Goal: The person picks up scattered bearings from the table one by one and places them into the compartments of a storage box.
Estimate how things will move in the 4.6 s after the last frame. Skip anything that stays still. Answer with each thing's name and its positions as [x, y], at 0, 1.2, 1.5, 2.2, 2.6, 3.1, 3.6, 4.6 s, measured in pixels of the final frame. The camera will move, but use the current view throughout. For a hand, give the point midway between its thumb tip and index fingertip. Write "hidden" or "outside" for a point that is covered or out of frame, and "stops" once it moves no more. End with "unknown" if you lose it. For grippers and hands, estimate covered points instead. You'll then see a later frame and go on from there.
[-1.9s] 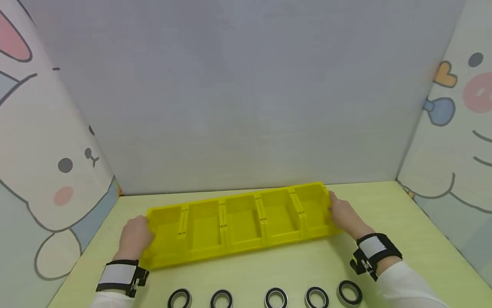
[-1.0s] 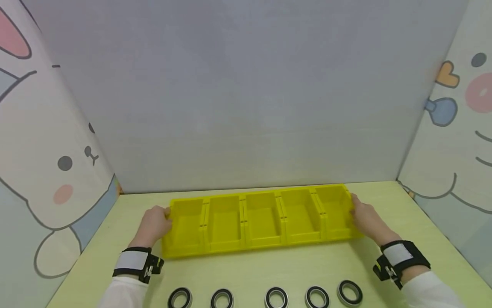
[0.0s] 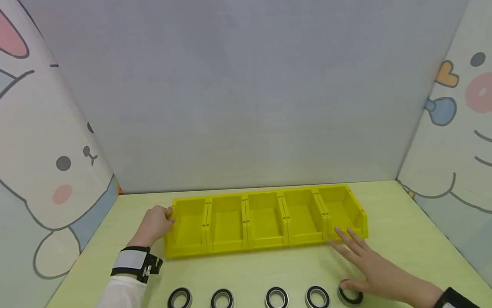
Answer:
black and silver ring bearing: [351, 293] [354, 272] [355, 223] [333, 210] stops
right hand: [318, 249] [330, 265] [331, 221] [312, 207] [312, 207] [312, 192] [305, 224] [296, 286]

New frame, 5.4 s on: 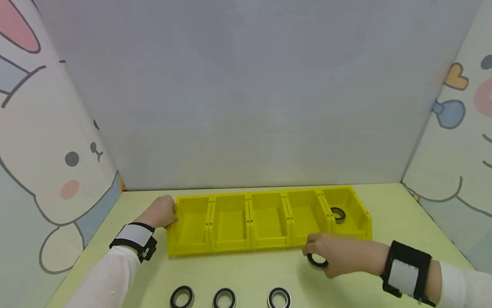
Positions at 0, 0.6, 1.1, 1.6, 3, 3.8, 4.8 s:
black and silver ring bearing: [317, 258] [303, 213] [301, 212] [298, 217] [302, 218] stops
right hand: [302, 251] [289, 211] [289, 210] [287, 214] [274, 268] [273, 289] [257, 298]

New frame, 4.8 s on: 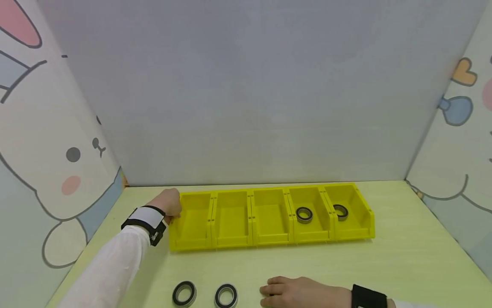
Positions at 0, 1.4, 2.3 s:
right hand: [258, 294] [251, 211] unknown

